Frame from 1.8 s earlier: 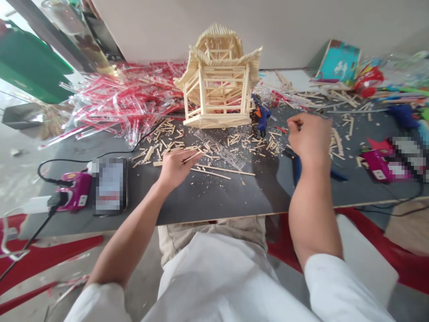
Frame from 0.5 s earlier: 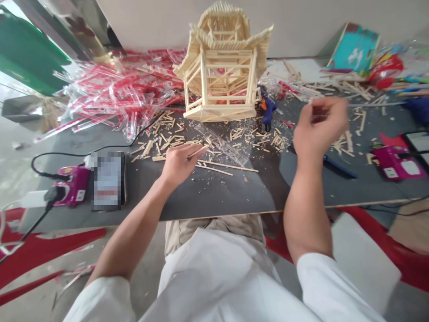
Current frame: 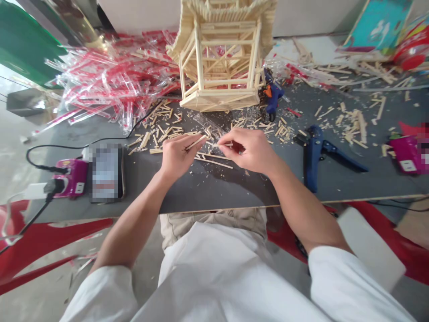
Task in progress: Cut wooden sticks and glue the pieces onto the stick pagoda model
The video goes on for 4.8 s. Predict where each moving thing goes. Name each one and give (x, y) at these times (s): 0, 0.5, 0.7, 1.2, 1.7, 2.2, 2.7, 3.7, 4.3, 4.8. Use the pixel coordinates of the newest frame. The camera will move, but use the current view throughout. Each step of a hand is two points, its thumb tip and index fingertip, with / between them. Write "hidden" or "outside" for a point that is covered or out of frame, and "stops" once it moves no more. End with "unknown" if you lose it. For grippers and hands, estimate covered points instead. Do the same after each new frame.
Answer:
left hand: (205, 141)/(205, 142) (209, 145)/(208, 145) (208, 144)/(205, 149) (206, 145)/(206, 144) (207, 144)/(206, 147) (208, 145)/(207, 148) (209, 146)/(208, 151) (209, 148)/(207, 154) stops
right hand: (222, 148)/(220, 149) (213, 146)/(213, 146) (209, 146)/(212, 146) (207, 147)/(208, 144) (211, 145)/(214, 141) (210, 147)/(213, 143) (209, 148)/(213, 144) (207, 148)/(212, 146) (207, 150)/(211, 148) (213, 149)/(213, 145)

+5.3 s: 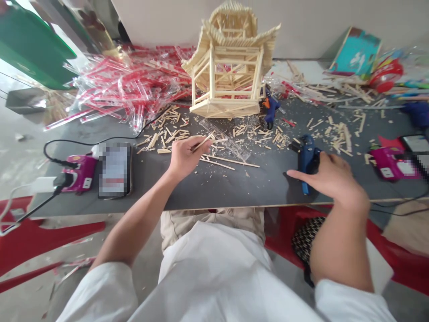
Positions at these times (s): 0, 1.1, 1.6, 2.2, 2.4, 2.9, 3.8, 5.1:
blue cutting pliers: (308, 157) (238, 166) (229, 163) (225, 160) (224, 159) (221, 156) (220, 154) (303, 153)
thin wooden stick: (202, 142) (198, 142) (198, 140) (205, 145) (204, 144) (203, 143) (203, 144) (205, 157)
left hand: (210, 141)/(210, 148) (207, 138)/(207, 144) (208, 137)/(207, 144) (210, 145)/(211, 143) (210, 143)/(211, 142) (210, 141)/(210, 142) (208, 143)/(209, 140) (208, 157)/(213, 158)
right hand: (290, 168)/(320, 154) (246, 173)/(241, 186) (237, 168)/(233, 183) (231, 166)/(223, 174) (228, 166)/(221, 173) (225, 165)/(221, 177) (222, 164)/(223, 179) (301, 165)/(292, 175)

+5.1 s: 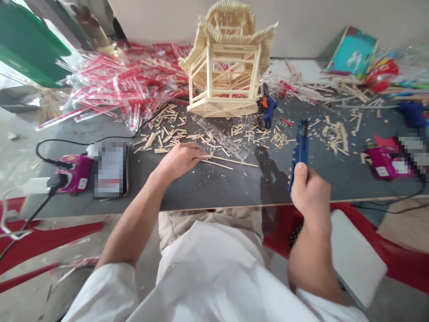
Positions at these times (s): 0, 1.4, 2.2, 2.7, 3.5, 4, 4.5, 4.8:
thin wooden stick: (203, 157) (204, 153) (203, 148) (201, 145) stops
left hand: (206, 157)/(211, 157) (210, 152)/(215, 151) (210, 147)/(211, 145) (211, 146)/(208, 150) (212, 146)/(210, 147) (210, 145)/(209, 145) stops
right hand: (298, 165)/(290, 174) (252, 134)/(247, 137) (212, 148)/(211, 147) (212, 148)/(212, 147) (212, 145)/(220, 144) (215, 143)/(221, 144) (219, 138)/(224, 141) (212, 148)/(212, 141)

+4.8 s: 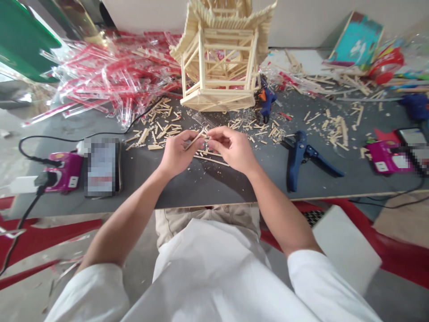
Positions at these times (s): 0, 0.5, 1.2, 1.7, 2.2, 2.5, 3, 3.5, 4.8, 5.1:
blue cutting pliers: (302, 154) (302, 154) (302, 154) (302, 154) (302, 154) (302, 154) (302, 154) (302, 154) (229, 165) (213, 157)
thin wooden stick: (196, 139) (196, 140) (195, 138) (197, 141) (198, 143) (198, 143) (199, 144) (195, 141) (185, 135) (184, 134)
left hand: (204, 139)/(203, 140) (208, 142)/(204, 148) (207, 139)/(203, 150) (208, 142)/(205, 147) (208, 144)/(207, 149) (209, 146)/(208, 147) (209, 146)/(206, 151) (205, 143)/(204, 150) (195, 132)/(197, 134) (193, 131)/(195, 133)
right hand: (206, 144)/(207, 136) (207, 143)/(208, 142) (207, 141)/(211, 141) (207, 142)/(212, 142) (209, 143)/(212, 143) (208, 144)/(211, 145) (208, 147)/(210, 146) (252, 137)/(253, 130) (237, 169)/(233, 186) (216, 159)/(217, 179)

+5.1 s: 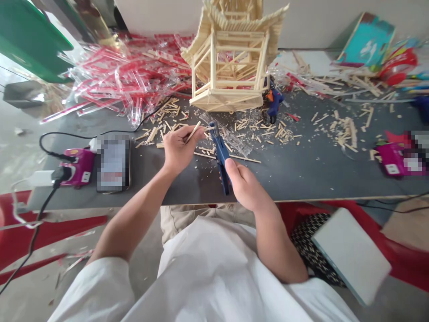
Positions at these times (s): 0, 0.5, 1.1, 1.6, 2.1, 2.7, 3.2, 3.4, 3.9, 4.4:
blue cutting pliers: (222, 155) (220, 153) (213, 149) (213, 150) (213, 150) (229, 152) (316, 149) (305, 155) (310, 158) (310, 158)
thin wooden stick: (193, 132) (192, 131) (196, 134) (195, 134) (197, 135) (198, 138) (206, 151) (205, 149) (207, 147) (209, 145)
left hand: (202, 130)/(203, 132) (201, 129)/(203, 132) (203, 132)/(205, 132) (204, 132)/(205, 132) (204, 133)/(206, 134) (208, 137)/(207, 140) (213, 151)/(215, 153) (213, 149)/(215, 151) (213, 148)/(217, 147) (214, 146)/(217, 145)
right hand: (224, 157)/(224, 177) (220, 157)/(226, 177) (214, 159)/(214, 170) (203, 165)/(213, 173) (207, 160)/(214, 172) (225, 163)/(230, 173) (300, 162)/(315, 161) (293, 163)/(322, 159) (255, 225)/(263, 179) unknown

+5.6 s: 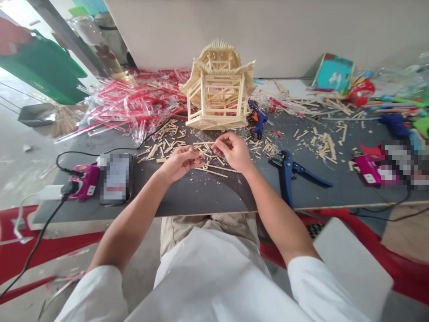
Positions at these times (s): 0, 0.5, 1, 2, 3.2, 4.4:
thin wooden stick: (194, 158) (194, 152) (201, 154) (197, 157) (196, 150) (205, 146)
left hand: (201, 155)/(192, 156) (194, 156)/(195, 154) (204, 155)/(205, 155) (202, 155)/(202, 156) (197, 153)/(195, 160) (207, 149)/(201, 157)
right hand: (216, 141)/(218, 143) (211, 149)/(213, 149) (208, 153)/(207, 153) (223, 140)/(220, 137) (253, 125)/(258, 112) (254, 109)/(254, 116)

